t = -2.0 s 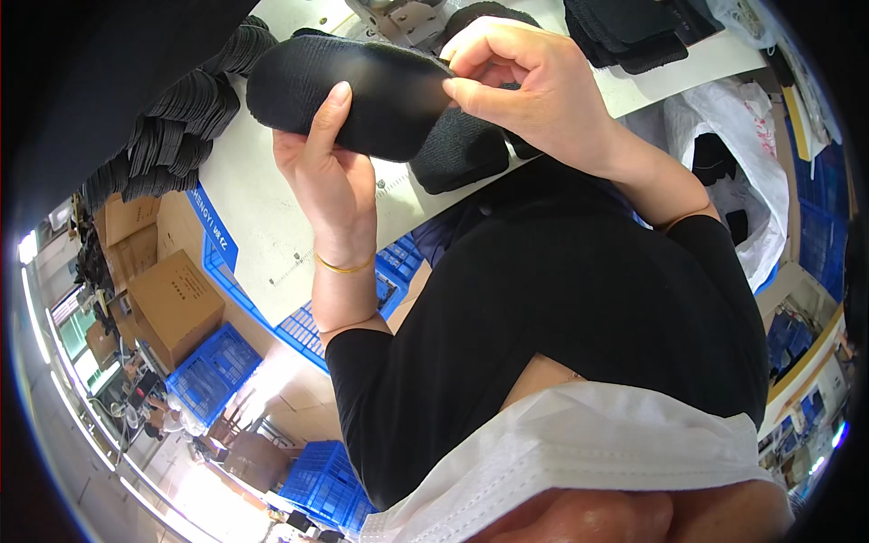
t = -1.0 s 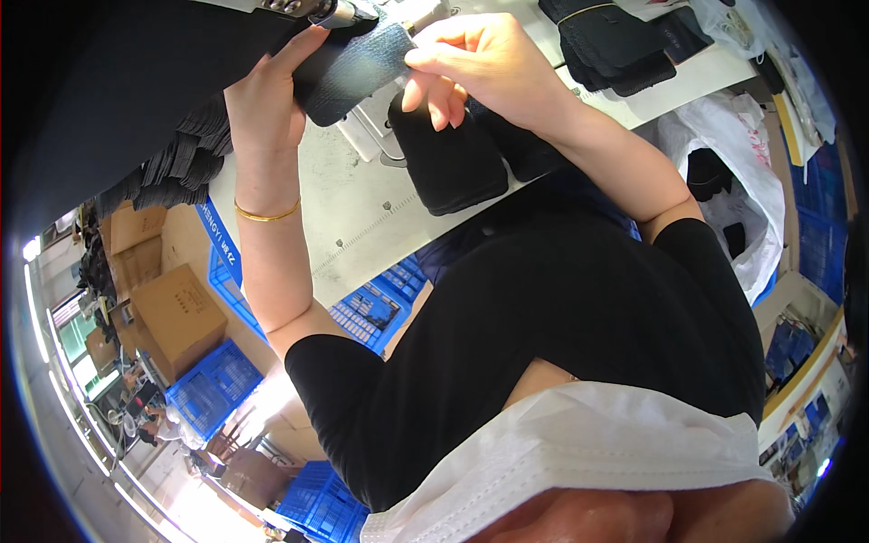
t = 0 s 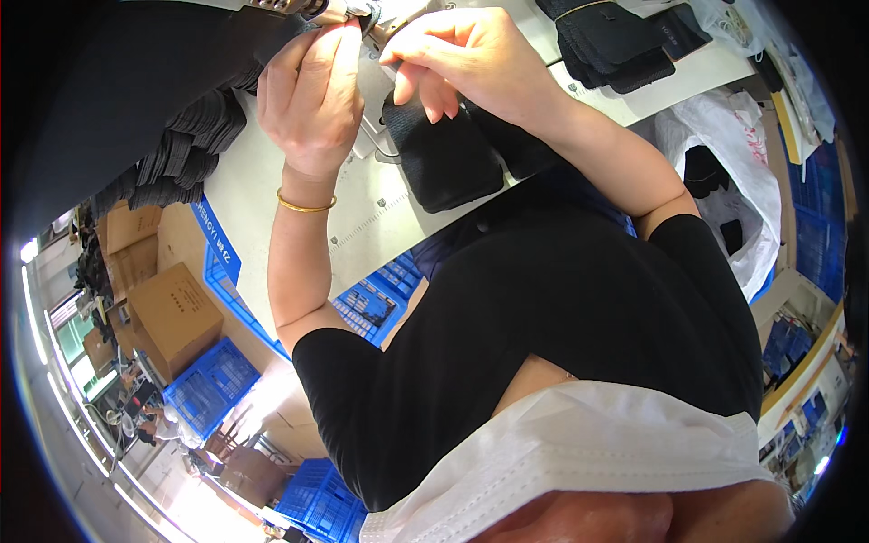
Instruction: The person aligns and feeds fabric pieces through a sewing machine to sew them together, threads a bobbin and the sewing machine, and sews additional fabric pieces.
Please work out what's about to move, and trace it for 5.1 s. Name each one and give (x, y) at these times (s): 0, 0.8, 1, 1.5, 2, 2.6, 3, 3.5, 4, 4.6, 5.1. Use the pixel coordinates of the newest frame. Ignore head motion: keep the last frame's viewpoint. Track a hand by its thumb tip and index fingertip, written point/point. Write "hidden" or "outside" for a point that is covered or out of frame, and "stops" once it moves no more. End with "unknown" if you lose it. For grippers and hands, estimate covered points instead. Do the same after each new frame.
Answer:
black fabric shoe tongue pieces: (285, 30) (293, 36) (340, 41) (375, 39) (359, 73) (292, 60) (260, 71) (296, 36) (340, 45) (351, 66) (319, 42)
left hand: (338, 60)/(354, 32) (351, 48)/(364, 24) (361, 53)/(356, 28) (380, 83)/(396, 46) (404, 107)/(421, 88) (359, 67)/(373, 45) (338, 54)/(363, 22) (346, 50)/(366, 24) (306, 71)/(317, 35) (390, 117)/(407, 80) (381, 74)/(384, 34)
right hand: (404, 42)/(398, 69) (413, 48)/(415, 81) (426, 59)/(413, 75) (420, 77)/(411, 89) (436, 90)/(432, 107) (405, 40)/(411, 74) (412, 44)/(405, 69) (409, 53)/(405, 76) (424, 56)/(414, 75) (420, 87)/(392, 85) (412, 59)/(390, 63)

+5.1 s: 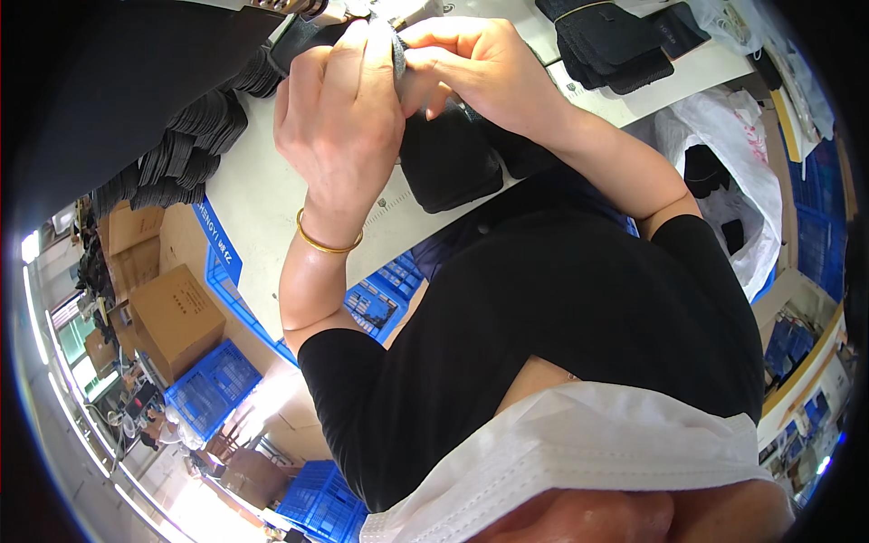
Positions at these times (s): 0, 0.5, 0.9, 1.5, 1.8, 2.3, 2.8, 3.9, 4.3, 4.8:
black fabric shoe tongue pieces: (319, 41) (348, 60) hidden hidden hidden hidden hidden hidden hidden hidden
black fabric shoe tongue pieces: (448, 157) (448, 157) (448, 157) (428, 141) (410, 123) (362, 121) (356, 78) (329, 36) (290, 33) (267, 37)
left hand: (381, 72)/(382, 33) (268, 66)/(269, 56) (295, 27)/(282, 28) (421, 123)/(374, 94) (414, 118)/(390, 86) (343, 110)/(316, 96) (331, 46)/(313, 33) (361, 70)/(373, 52) (354, 55)/(365, 33) (344, 55)/(353, 29)
right hand: (411, 58)/(390, 61) (483, 93)/(492, 41) (496, 95)/(511, 43) (517, 46)/(520, 27) (448, 65)/(430, 55) (462, 118)/(460, 109) (432, 68)/(424, 79) (401, 42)/(405, 72) (404, 37)/(402, 66) (397, 51)/(399, 78)

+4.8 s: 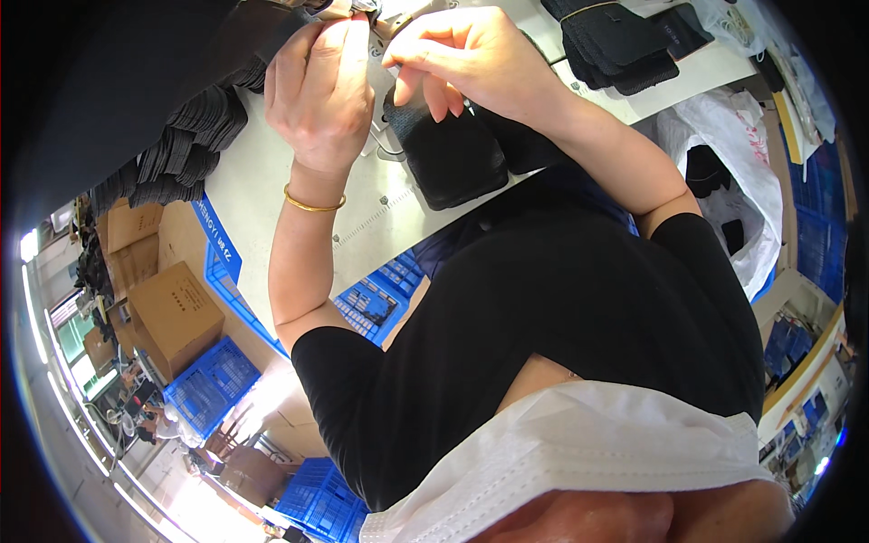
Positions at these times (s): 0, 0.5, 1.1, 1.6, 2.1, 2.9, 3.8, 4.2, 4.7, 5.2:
black fabric shoe tongue pieces: (274, 30) (311, 22) (358, 39) (368, 64) (349, 59) (273, 66) (343, 31) (351, 55) (319, 30) (371, 55)
left hand: (350, 50)/(360, 24) (355, 46)/(371, 15) (343, 49)/(352, 25) (407, 100)/(423, 81) (389, 81)/(407, 65) (352, 46)/(372, 18) (356, 72)/(378, 34) (412, 115)/(417, 67) (391, 72)/(396, 29) (308, 45)/(292, 39)
right hand: (405, 47)/(406, 75) (420, 50)/(422, 78) (437, 64)/(426, 78) (446, 86)/(433, 99) (432, 65)/(423, 86) (418, 40)/(413, 60) (385, 91)/(369, 98) (425, 82)/(409, 96) (414, 53)/(393, 59) (498, 85)/(520, 31)

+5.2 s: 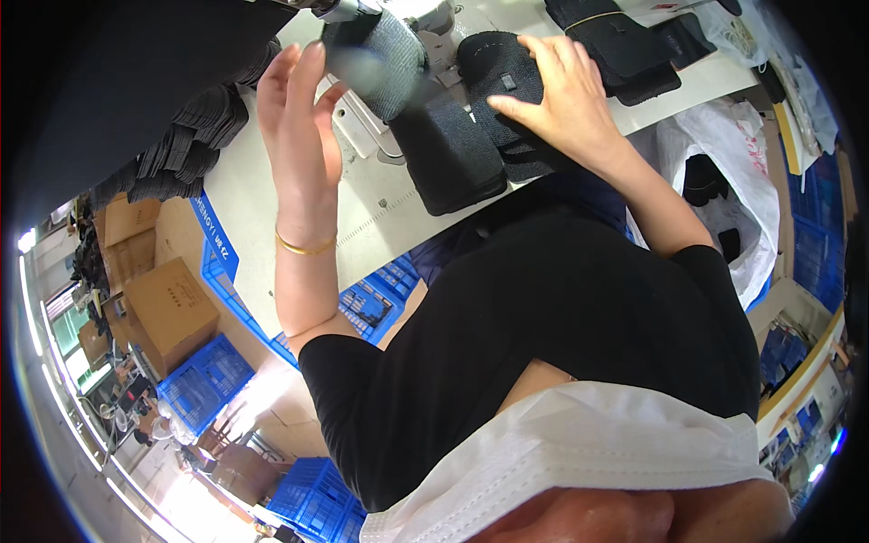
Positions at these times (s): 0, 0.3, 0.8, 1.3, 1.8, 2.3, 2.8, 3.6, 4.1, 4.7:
black fabric shoe tongue pieces: (369, 61) (297, 28) hidden hidden hidden hidden hidden hidden hidden hidden
black fabric shoe tongue pieces: (444, 149) (444, 149) (446, 138) (418, 137) (370, 131) (356, 94) (347, 66) (297, 40) (269, 42) (377, 76)
left hand: (307, 51)/(290, 44) (287, 34)/(272, 22) (435, 142)/(394, 103) (389, 119)/(372, 86) (347, 118)/(321, 97) (337, 68)/(314, 46) (302, 34)/(299, 15) (357, 62)/(371, 42) (354, 58)/(371, 27) (350, 71)/(364, 37)
right hand: (497, 93)/(520, 39) (502, 103)/(522, 47) (510, 90)/(512, 50) (453, 77)/(441, 76) (461, 115)/(453, 105) (447, 95)/(435, 100) (417, 55)/(418, 74) (405, 45)/(401, 71) (410, 55)/(393, 69) (401, 75)/(387, 73)

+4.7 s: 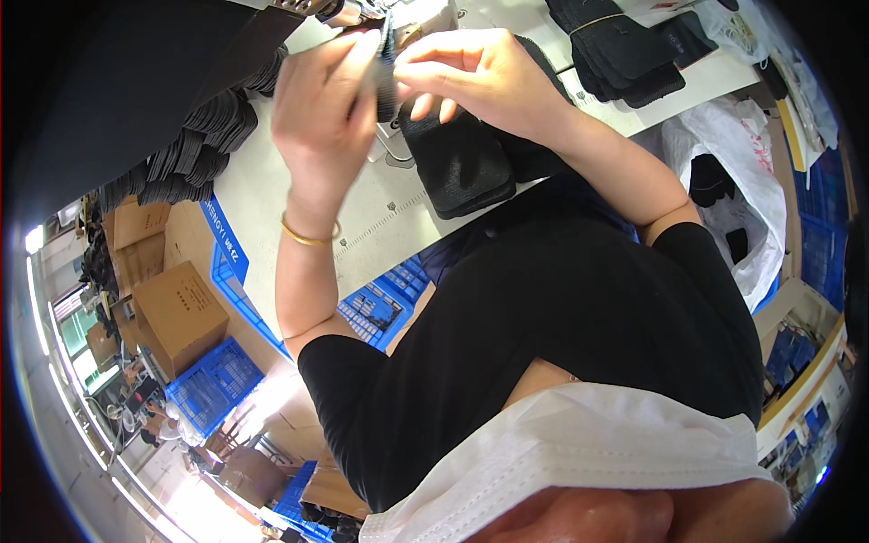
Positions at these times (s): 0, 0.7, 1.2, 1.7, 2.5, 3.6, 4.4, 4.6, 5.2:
black fabric shoe tongue pieces: (384, 75) (371, 73) (346, 65) (277, 73) (299, 46) (345, 49) (371, 62) hidden hidden
left hand: (359, 73)/(371, 39) (405, 112)/(418, 93) (394, 84)/(410, 71) (364, 55)/(375, 38) (367, 48)/(379, 27) (393, 102)/(408, 55) (311, 46)/(342, 39) (290, 30)/(290, 12) (467, 139)/(424, 102)
right hand: (408, 76)/(395, 74) (441, 89)/(431, 106) (436, 66)/(424, 83) (418, 47)/(417, 72) (431, 61)/(421, 75) (425, 77)/(407, 95) (514, 105)/(535, 50) (513, 108)/(512, 54) (535, 72)/(536, 29)

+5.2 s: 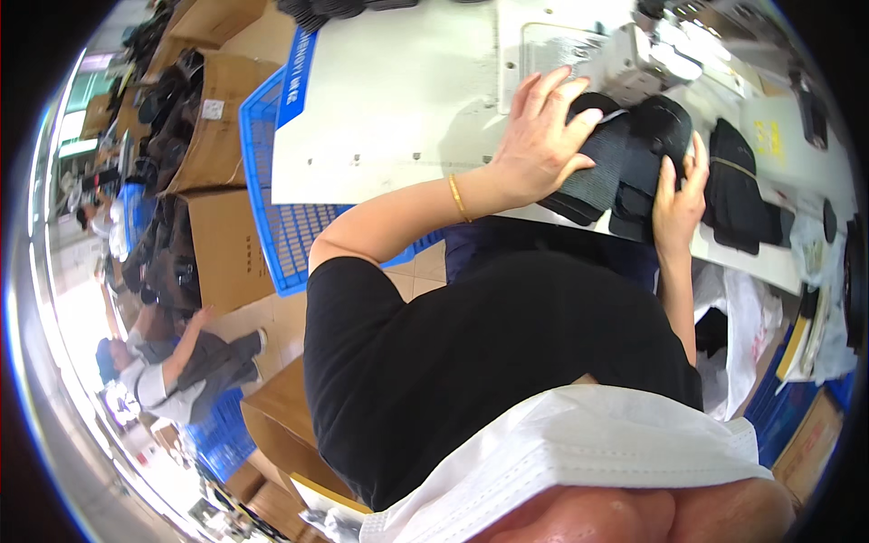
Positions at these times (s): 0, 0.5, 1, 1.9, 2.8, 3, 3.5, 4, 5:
black fabric shoe tongue pieces: (592, 163) (638, 118) (616, 94) (626, 54) (638, 33) (634, 23) outside outside (641, 39)
left hand: (592, 160)/(594, 109) (605, 111)/(599, 72) (577, 83)/(570, 48) (577, 5)/outside (582, 59)/(608, 60) (589, 57)/(615, 56) (587, 38)/(622, 35) (599, 44)/(625, 42) (603, 74)/(638, 69)
right hand: (668, 158)/(695, 133) (650, 126)/(643, 107) (632, 147)/(630, 135) (654, 84)/(632, 93) (632, 80)/(610, 99) (636, 73)/(611, 87) (634, 79)/(612, 80) (631, 89)/(611, 99) (624, 104)/(607, 110)

